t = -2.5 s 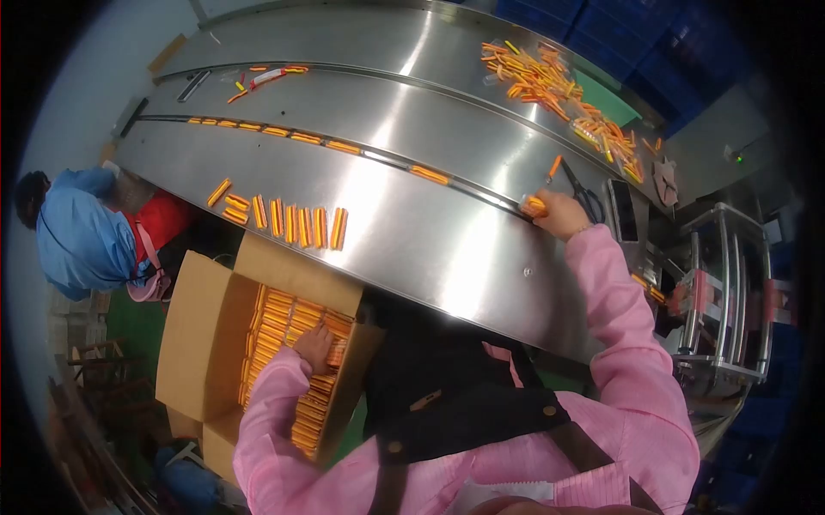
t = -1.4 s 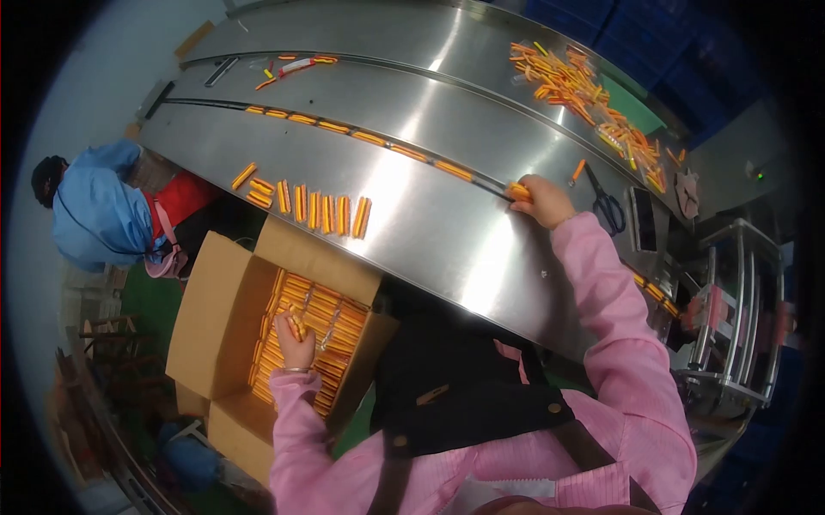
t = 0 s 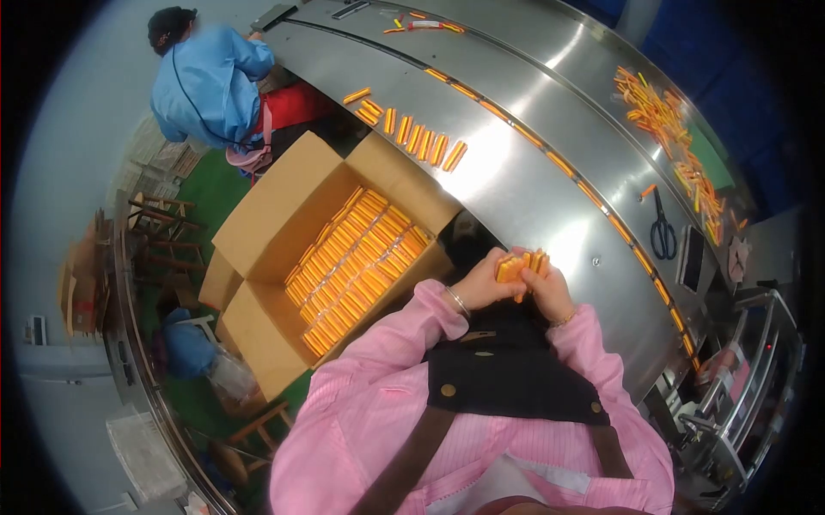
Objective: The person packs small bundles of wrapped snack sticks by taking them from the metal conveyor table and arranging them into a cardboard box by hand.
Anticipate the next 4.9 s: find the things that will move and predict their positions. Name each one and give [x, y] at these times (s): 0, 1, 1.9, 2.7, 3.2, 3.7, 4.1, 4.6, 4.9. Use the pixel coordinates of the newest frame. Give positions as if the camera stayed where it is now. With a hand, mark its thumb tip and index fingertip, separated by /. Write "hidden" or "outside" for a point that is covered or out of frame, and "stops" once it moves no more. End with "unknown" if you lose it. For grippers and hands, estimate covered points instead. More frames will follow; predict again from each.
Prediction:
bunch of orange wrapped sticks: [518, 268] [574, 248] [556, 240] [543, 156] [552, 156] [555, 157] [552, 165] [549, 165] [560, 156]
bunch of orange wrapped sticks: hidden hidden hidden hidden [365, 279] [366, 279] [363, 275] [332, 260] [331, 254]
left hand: [522, 285]/[517, 267] [373, 216]/[369, 218] [379, 268]/[371, 270] [368, 275]/[363, 278] [361, 290]/[373, 280] [360, 291]/[369, 280] [357, 285]/[364, 271] [327, 269]/[329, 254] [320, 261]/[328, 249]
right hand: [524, 270]/[516, 253] [561, 254]/[571, 239] [544, 247]/[558, 231] [544, 166]/[549, 152] [551, 169]/[555, 157] [552, 170]/[559, 157] [548, 178]/[557, 163] [543, 174]/[556, 163] [552, 162]/[564, 154]

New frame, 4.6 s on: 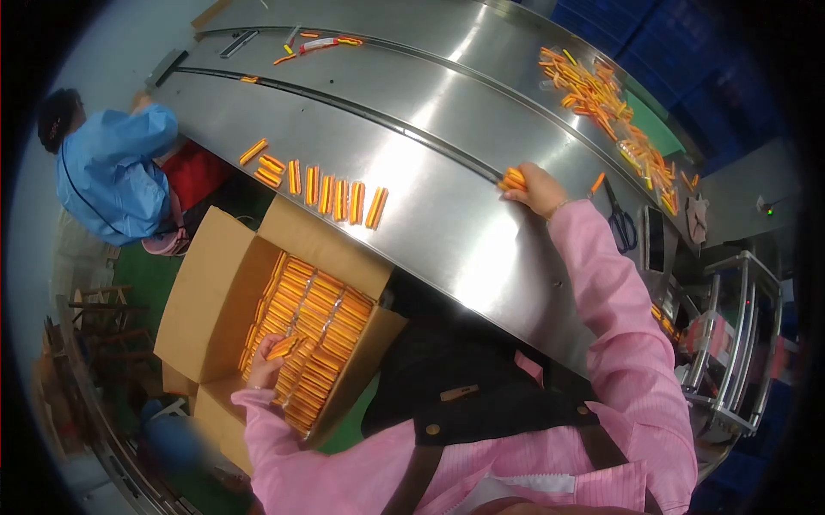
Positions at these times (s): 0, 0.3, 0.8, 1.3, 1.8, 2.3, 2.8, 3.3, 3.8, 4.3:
bunch of orange wrapped sticks: [513, 180] [526, 170] [532, 175] [520, 181] [551, 210] hidden hidden hidden hidden hidden
bunch of orange wrapped sticks: [284, 346] [282, 348] [312, 348] [339, 340] [357, 328] [434, 305] [537, 261] [597, 232] [586, 230] [573, 239]
left hand: [282, 360]/[279, 339] [274, 364]/[277, 340] [300, 367]/[305, 336] [325, 361]/[332, 327] [341, 350]/[349, 314] [418, 316]/[429, 286] [545, 275]/[537, 277] [351, 288]/[351, 280] [270, 338]/[271, 339] [283, 365]/[275, 352]
right hand: [508, 193]/[520, 176] [518, 180]/[530, 166] [528, 184]/[537, 175] [516, 186]/[529, 181] [555, 220]/[560, 206] [559, 230]/[561, 209] [550, 282]/[541, 256] [600, 243]/[604, 237] [591, 242]/[592, 227] [576, 251]/[577, 232]

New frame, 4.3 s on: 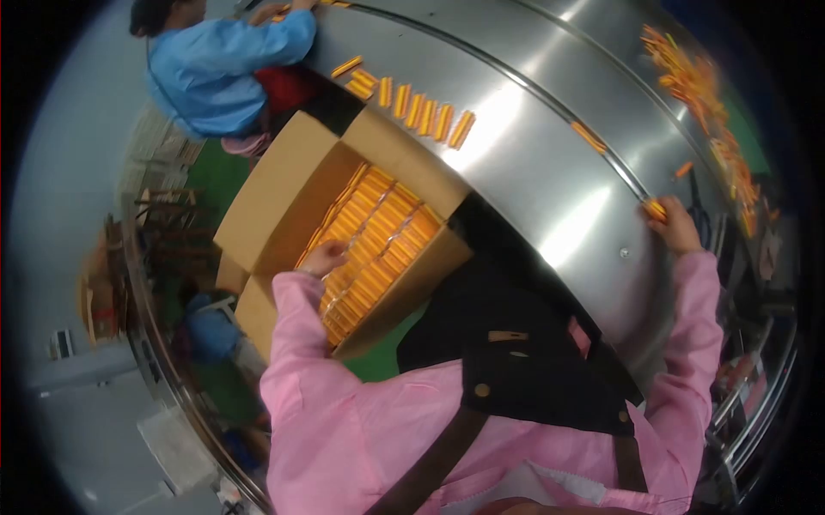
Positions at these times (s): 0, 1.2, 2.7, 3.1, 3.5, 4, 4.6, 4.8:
bunch of orange wrapped sticks: [655, 210] [659, 190] hidden hidden hidden hidden hidden hidden
bunch of orange wrapped sticks: hidden hidden [504, 211] [704, 233] [704, 263] [698, 257] [688, 249] [697, 254]
left hand: [347, 257]/[343, 246] [388, 265]/[381, 256] [418, 193]/[417, 186] [404, 261]/[391, 253] [390, 275]/[408, 242] [384, 279]/[399, 256] [383, 282]/[392, 263] [375, 274]/[387, 258]
right hand: [654, 223]/[660, 204] [651, 202]/[664, 191] [517, 220]/[511, 196] [694, 241]/[705, 220] [702, 274]/[707, 260] [696, 270]/[703, 255] [685, 262]/[694, 245] [691, 265]/[699, 251]

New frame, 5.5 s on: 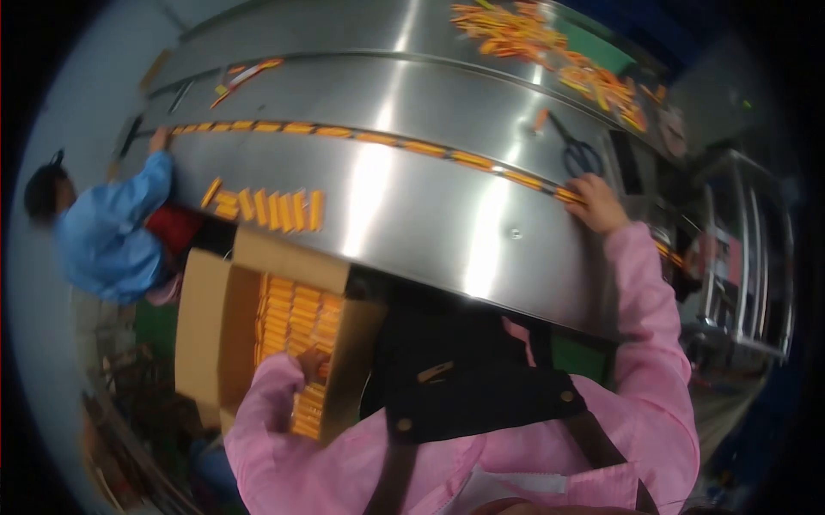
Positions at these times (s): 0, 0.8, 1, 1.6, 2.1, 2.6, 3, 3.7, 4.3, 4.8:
bunch of orange wrapped sticks: hidden [308, 337] [298, 322] [389, 315] [426, 306] [440, 304] [401, 304] [409, 323] [439, 308] [482, 222]
bunch of orange wrapped sticks: hidden hidden hidden hidden hidden hidden [354, 340] [404, 344] [427, 323] [463, 236]
left hand: [323, 381]/[324, 370] [314, 350]/[312, 335] [306, 331]/[304, 318] [328, 319]/[319, 312] [340, 328]/[334, 325] [343, 331]/[329, 337] [350, 330]/[339, 320] [309, 343]/[294, 339] [325, 381]/[315, 371] [325, 373]/[316, 364]
right hand: [574, 208]/[574, 186] [551, 220]/[546, 203] [469, 273]/[457, 252] [384, 346]/[376, 327] [417, 327]/[414, 314] [427, 320]/[427, 309] [394, 330]/[387, 308] [409, 358]/[397, 330] [433, 334]/[420, 313] [470, 245]/[458, 220]

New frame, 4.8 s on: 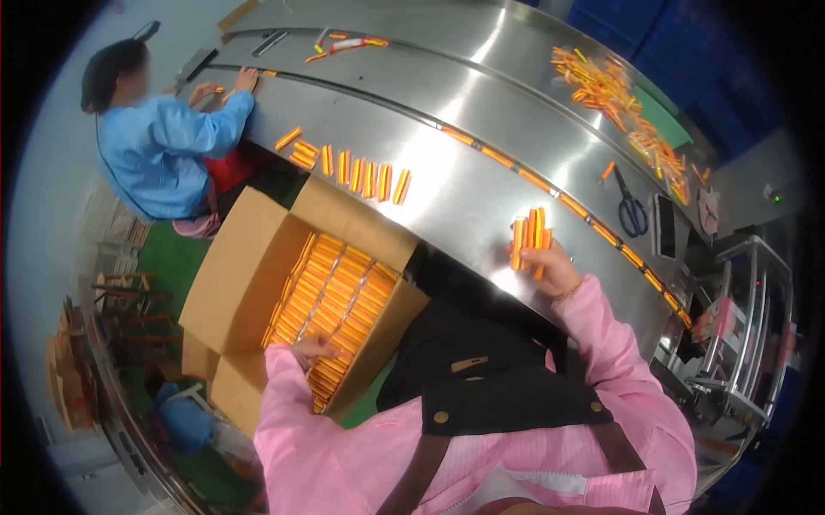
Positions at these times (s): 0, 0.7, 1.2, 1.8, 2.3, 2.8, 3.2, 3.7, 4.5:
bunch of orange wrapped sticks: [538, 236] [474, 137] [498, 138] [500, 154] [514, 150] [492, 159] [491, 161] [470, 167] hidden
bunch of orange wrapped sticks: [520, 243] [468, 140] [488, 141] [491, 158] hidden hidden hidden hidden hidden
bunch of orange wrapped sticks: hidden hidden hidden hidden [322, 354] [321, 351] [314, 348] [277, 369] hidden
left hand: [338, 352]/[330, 342] [330, 354]/[324, 345] [326, 355]/[317, 342] [325, 356]/[318, 343] [312, 354]/[310, 342] [308, 350]/[306, 341] [301, 348]/[300, 338] [264, 368]/[266, 356] [437, 350]/[431, 340]
right hand: [525, 252]/[517, 230] [476, 151]/[482, 133] [494, 150]/[501, 137] [497, 168]/[500, 150] [503, 163]/[509, 151] [493, 166]/[495, 158] [490, 165]/[494, 156] [466, 174]/[472, 153] [436, 362]/[408, 337]

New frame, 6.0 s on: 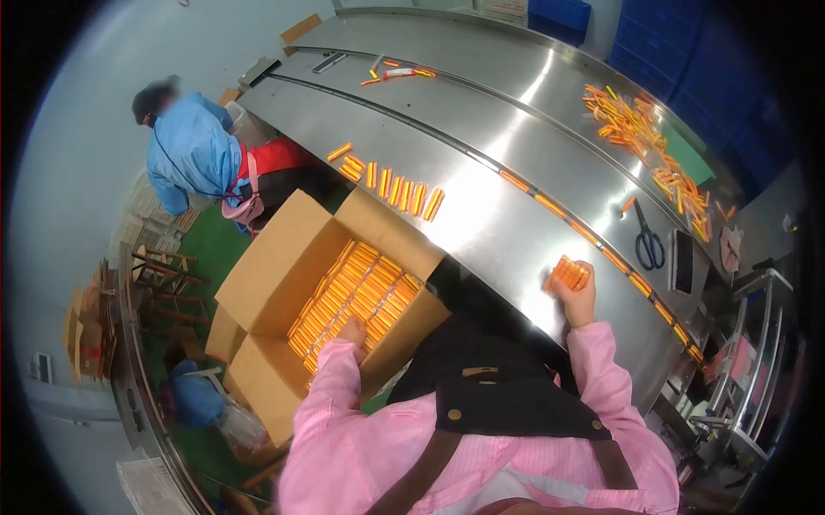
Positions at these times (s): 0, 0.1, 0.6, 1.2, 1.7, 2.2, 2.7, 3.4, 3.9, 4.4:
bunch of orange wrapped sticks: [567, 276] [570, 275] [546, 187] [538, 186] [536, 193] [539, 190] [538, 189] [526, 181] hidden hidden
bunch of orange wrapped sticks: hidden hidden hidden hidden hidden hidden [338, 319] [374, 284] [530, 276] [620, 274]
left hand: [365, 323]/[361, 323] [365, 323]/[361, 322] [364, 330]/[361, 332] [359, 323]/[356, 322] [364, 326]/[362, 328] [370, 323]/[366, 324] [327, 305]/[324, 314] [355, 270]/[357, 281] [546, 246]/[536, 249] [565, 238]/[560, 245]
right hand: [555, 279]/[573, 265] [557, 280]/[574, 265] [536, 194]/[545, 182] [537, 195]/[541, 186] [536, 203]/[538, 188] [537, 200]/[543, 189] [534, 199]/[540, 187] [524, 189]/[529, 175] [528, 276]/[526, 255] [614, 275]/[612, 274]

